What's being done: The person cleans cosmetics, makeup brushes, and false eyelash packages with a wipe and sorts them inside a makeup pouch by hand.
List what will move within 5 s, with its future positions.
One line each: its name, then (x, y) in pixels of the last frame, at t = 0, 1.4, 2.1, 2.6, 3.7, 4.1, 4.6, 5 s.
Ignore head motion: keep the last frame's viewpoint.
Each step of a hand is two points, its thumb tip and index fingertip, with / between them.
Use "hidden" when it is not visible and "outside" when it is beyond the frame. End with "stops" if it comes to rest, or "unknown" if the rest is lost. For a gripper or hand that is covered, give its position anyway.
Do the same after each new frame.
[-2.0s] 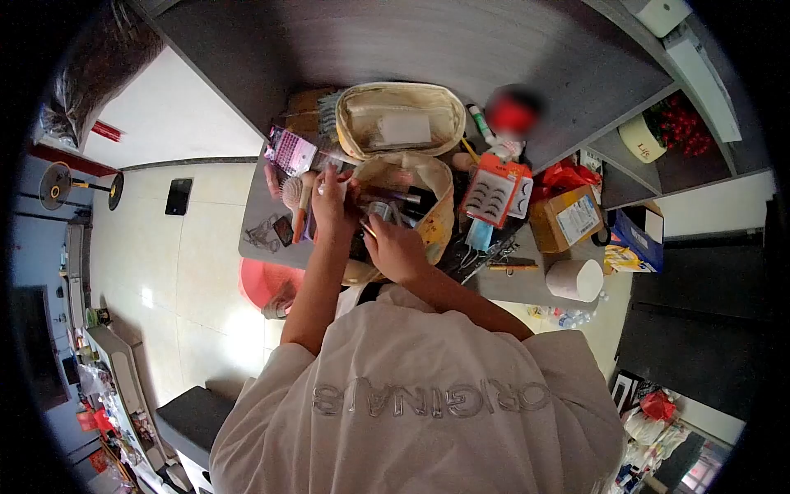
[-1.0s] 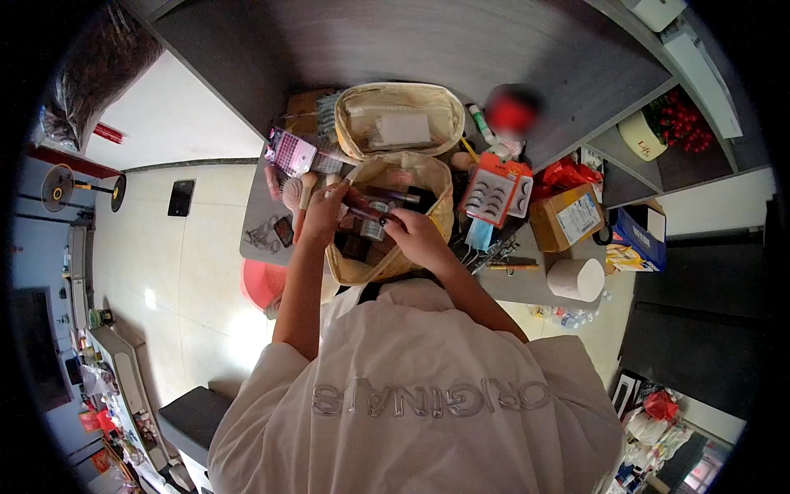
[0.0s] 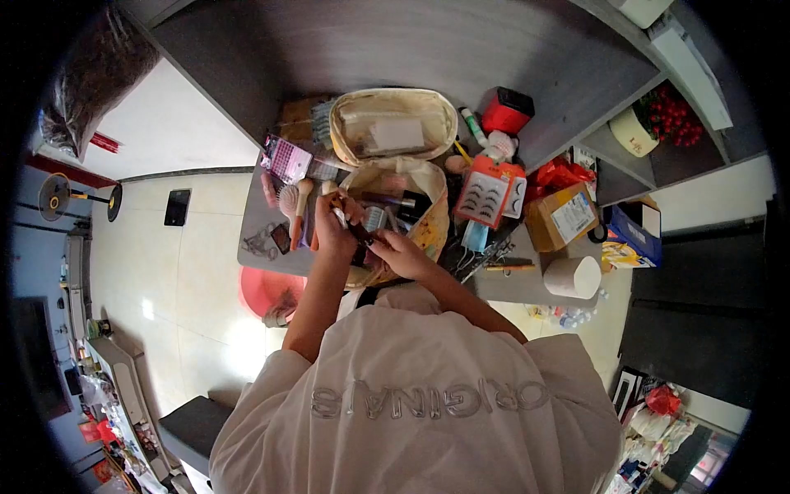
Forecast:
dark red lip gloss tube: (358, 231) (374, 224) (402, 226) (420, 184) (381, 191) hidden hidden hidden
white wipe: (339, 215) (351, 219) (389, 236) (341, 233) (355, 234) (365, 228) (363, 223) (391, 208)
left hand: (329, 192)/(343, 196) (327, 195)/(355, 193) (403, 239)/(395, 226) (351, 226)/(358, 230) (356, 221)/(366, 224) (348, 209)/(357, 198) (341, 206)/(354, 191) (374, 227)/(380, 221)
right hand: (370, 245)/(367, 245) (391, 221)/(380, 228) (409, 209)/(412, 215) (447, 190)/(443, 186) (408, 193)/(391, 180) (377, 228)/(374, 200) (371, 228)/(369, 212) (408, 197)/(402, 200)

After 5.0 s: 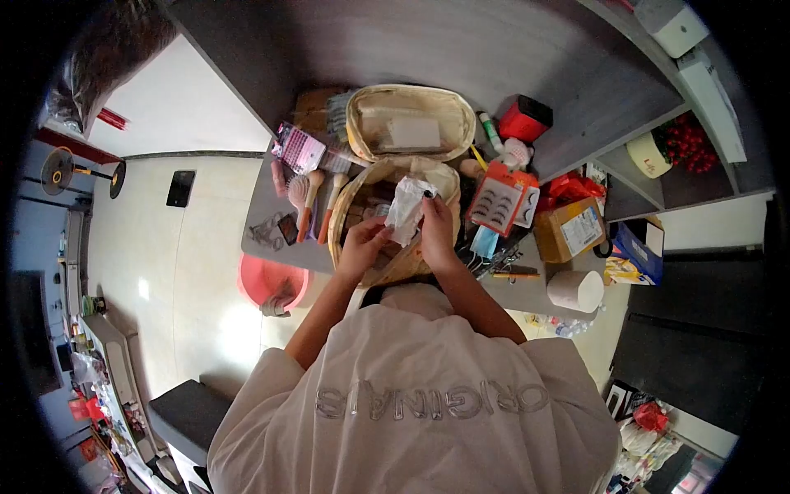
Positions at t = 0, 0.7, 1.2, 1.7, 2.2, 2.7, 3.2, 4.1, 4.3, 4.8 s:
white wipe: (406, 209) (426, 195) (400, 190) (424, 183) (392, 152) (393, 175) (390, 184) (394, 191) (372, 212) (376, 228)
slim pink and white cosmetic tube: (347, 156) (347, 156) (350, 156) (329, 165) (381, 173) (400, 195) (395, 205) (399, 177) (370, 191) (351, 187)
left hand: (388, 227)/(394, 221) (341, 195)/(338, 185) (340, 167)/(345, 150) (326, 174)/(318, 176) (370, 202)/(382, 211) (393, 208)/(394, 219) (396, 211)/(389, 221) (360, 185)/(364, 177) (364, 172)/(375, 172) (323, 164)/(328, 159)
right hand: (424, 198)/(417, 201) (448, 189)/(441, 198) (418, 179)/(418, 186) (444, 178)/(441, 182) (411, 164)/(411, 144) (413, 168)/(411, 155) (404, 192)/(406, 184) (402, 197)/(406, 182) (379, 216)/(379, 201) (389, 220)/(383, 215)

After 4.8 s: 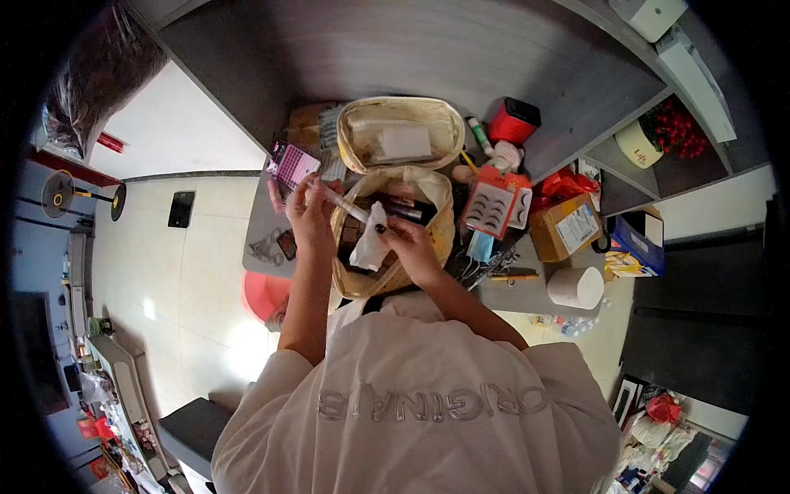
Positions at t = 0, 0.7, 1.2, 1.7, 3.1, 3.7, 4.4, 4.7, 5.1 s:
white wipe: (370, 240) (421, 203) (418, 185) (426, 200) (375, 235) (414, 223) (409, 224) (428, 218) (414, 220)
slim pink and white cosmetic tube: (342, 201) (405, 217) (410, 213) (409, 219) (357, 220) (369, 215) (399, 243) (399, 234) (395, 236)
left hand: (314, 180)/(319, 175) (396, 227)/(403, 228) (404, 242)/(394, 244) (397, 240)/(391, 231) (345, 205)/(350, 201) (356, 214)/(346, 211) (391, 261)/(392, 240) (383, 266)/(390, 240) (383, 259)/(383, 232)
right hand: (382, 230)/(376, 226) (432, 197)/(425, 191) (426, 183)/(420, 182) (434, 188)/(423, 190) (379, 237)/(373, 229) (419, 210)/(405, 206) (414, 220)/(427, 226) (432, 209)/(434, 215) (419, 213)/(417, 214)

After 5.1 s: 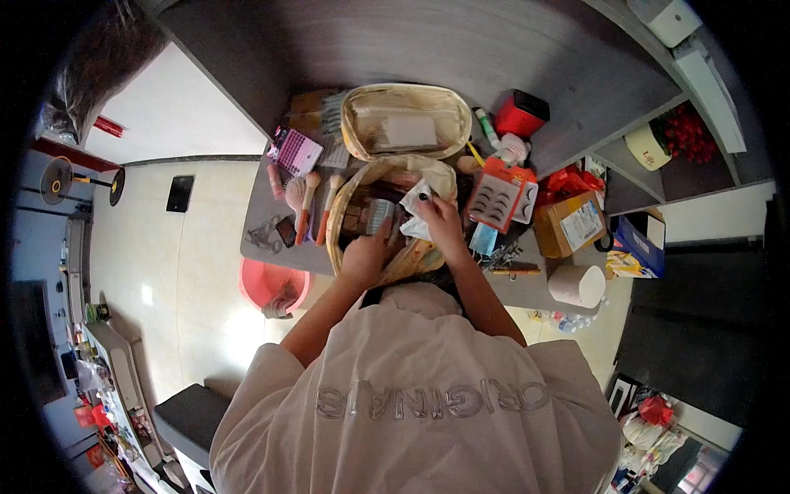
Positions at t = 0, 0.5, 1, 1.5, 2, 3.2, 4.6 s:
white wipe: (417, 210) (392, 201) (387, 209) (404, 208) (409, 196) (433, 185) (397, 210)
short pink lip gloss tube: (275, 182) (275, 182) (271, 172) (260, 174) (400, 184) (424, 211) (383, 208)
left hand: (384, 249)/(385, 221) (313, 197)/(314, 196) (281, 170)/(264, 180) (268, 170)/(264, 182) (398, 220)/(388, 200) (420, 231)/(417, 208) (386, 206)/(387, 190)
right hand: (423, 203)/(421, 204) (398, 191)/(399, 203) (394, 206)/(395, 208) (412, 205)/(410, 209) (415, 198)/(409, 182) (438, 188)/(438, 173) (404, 214)/(397, 202)

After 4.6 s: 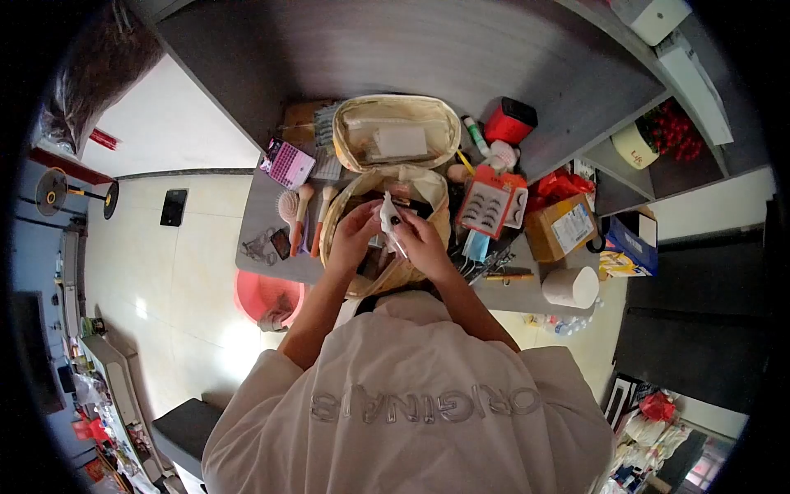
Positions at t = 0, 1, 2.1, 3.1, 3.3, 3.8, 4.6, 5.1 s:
white wipe: (390, 220) (398, 215) (407, 197) (412, 208) (427, 205) (420, 208) (406, 212) (403, 214)
short pink lip gloss tube: (377, 217) (373, 221) (401, 225) (382, 206) (389, 208) hidden hidden hidden
left hand: (379, 215)/(380, 200) (371, 220)/(369, 214) (395, 223)/(407, 211) (381, 220)/(375, 211) (386, 224)/(379, 209) (407, 254)/(410, 235) (310, 233)/(303, 227) (311, 231)/(304, 226)
right hand: (397, 223)/(390, 212) (408, 223)/(412, 203) (413, 218)/(419, 193) (421, 224)/(422, 210) (433, 219)/(437, 206) (428, 221)/(430, 207) (416, 228)/(415, 213) (411, 228)/(413, 214)

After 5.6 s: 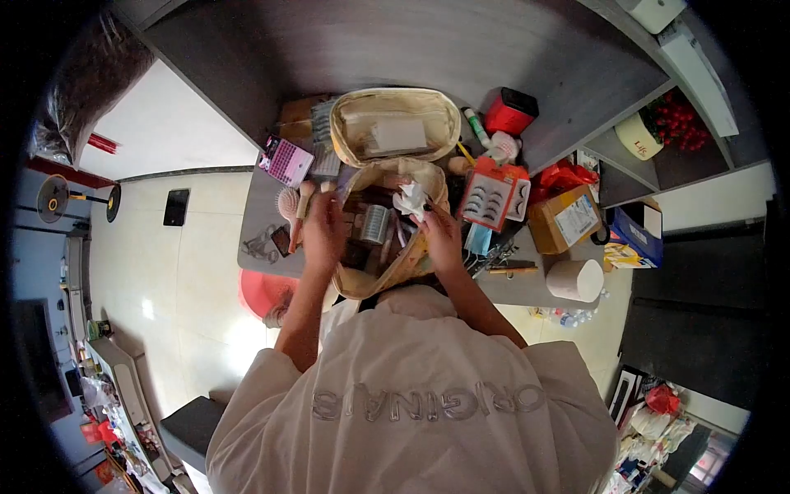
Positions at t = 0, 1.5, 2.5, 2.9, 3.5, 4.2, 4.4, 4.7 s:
white wipe: (411, 200) (409, 209) (389, 235) (391, 237) (432, 214) stops
purple cosmetic pencil: hidden (424, 197) (376, 204) (366, 211) (345, 199) (384, 225) (393, 223) hidden
left hand: (336, 204)/(333, 192) (392, 221)/(408, 230) (384, 201)/(395, 199) (357, 197)/(375, 187) (353, 204)/(362, 207) (378, 232)/(377, 216) (386, 230)/(384, 215) (402, 235)/(400, 223)
right hand: (426, 210)/(419, 201) (412, 221)/(407, 222) (387, 243)/(380, 236) (394, 240)/(390, 228) (437, 215)/(435, 209) (450, 207)/(438, 210) stops

